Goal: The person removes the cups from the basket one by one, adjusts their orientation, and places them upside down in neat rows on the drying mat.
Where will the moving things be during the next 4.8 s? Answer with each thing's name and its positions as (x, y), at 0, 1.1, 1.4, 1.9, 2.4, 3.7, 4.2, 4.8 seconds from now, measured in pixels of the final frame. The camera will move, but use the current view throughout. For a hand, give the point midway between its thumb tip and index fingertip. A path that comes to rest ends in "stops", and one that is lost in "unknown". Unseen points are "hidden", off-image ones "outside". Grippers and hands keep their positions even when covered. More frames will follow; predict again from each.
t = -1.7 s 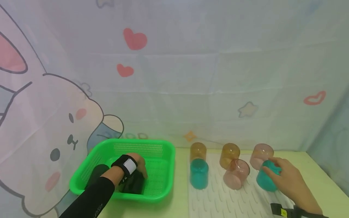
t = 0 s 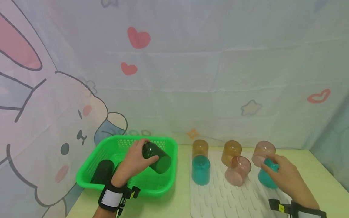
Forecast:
dark grey translucent cup: hidden (191, 163) (193, 164) (196, 167) (196, 169) (206, 176) (204, 191) (202, 192)

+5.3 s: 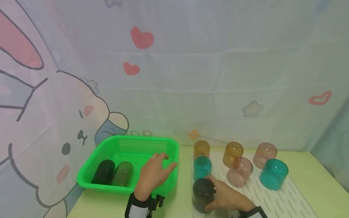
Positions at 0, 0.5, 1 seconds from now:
left hand: (178, 157) (177, 160) (164, 162)
right hand: (205, 186) (210, 178) (218, 172)

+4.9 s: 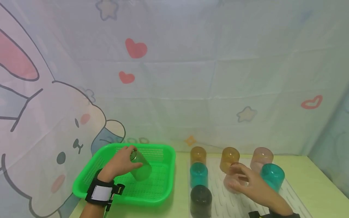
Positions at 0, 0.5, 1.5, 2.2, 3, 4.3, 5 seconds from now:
pink translucent cup: (140, 165) (153, 165) (175, 165) (197, 174) (203, 179) (221, 173) (235, 180)
left hand: (148, 154) (158, 154) (175, 154) (192, 163) (202, 168) (191, 167) (181, 169)
right hand: (229, 169) (228, 169) (225, 169) (217, 171) (209, 176) (221, 169) (233, 172)

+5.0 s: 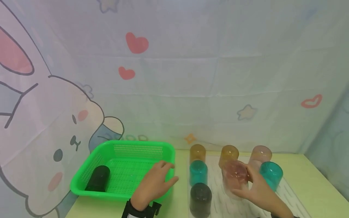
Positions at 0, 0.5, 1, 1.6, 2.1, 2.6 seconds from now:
pink translucent cup: (236, 178) (241, 195) (242, 198) stops
left hand: (182, 167) (180, 167) (180, 168) (180, 168) (178, 169) (161, 165)
right hand: (233, 170) (237, 183) (237, 186) (239, 188) (242, 180) (244, 172)

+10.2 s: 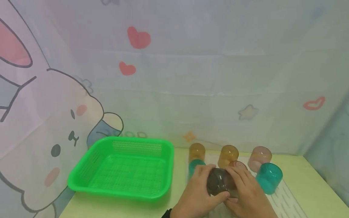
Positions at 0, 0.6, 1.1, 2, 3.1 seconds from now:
dark grey translucent cup: (222, 183) (242, 174) (270, 177) (282, 200) (276, 201)
left hand: (224, 171) (202, 164) (180, 159) (174, 165) (176, 167)
right hand: (225, 174) (239, 170) (267, 170) (279, 190) (275, 192)

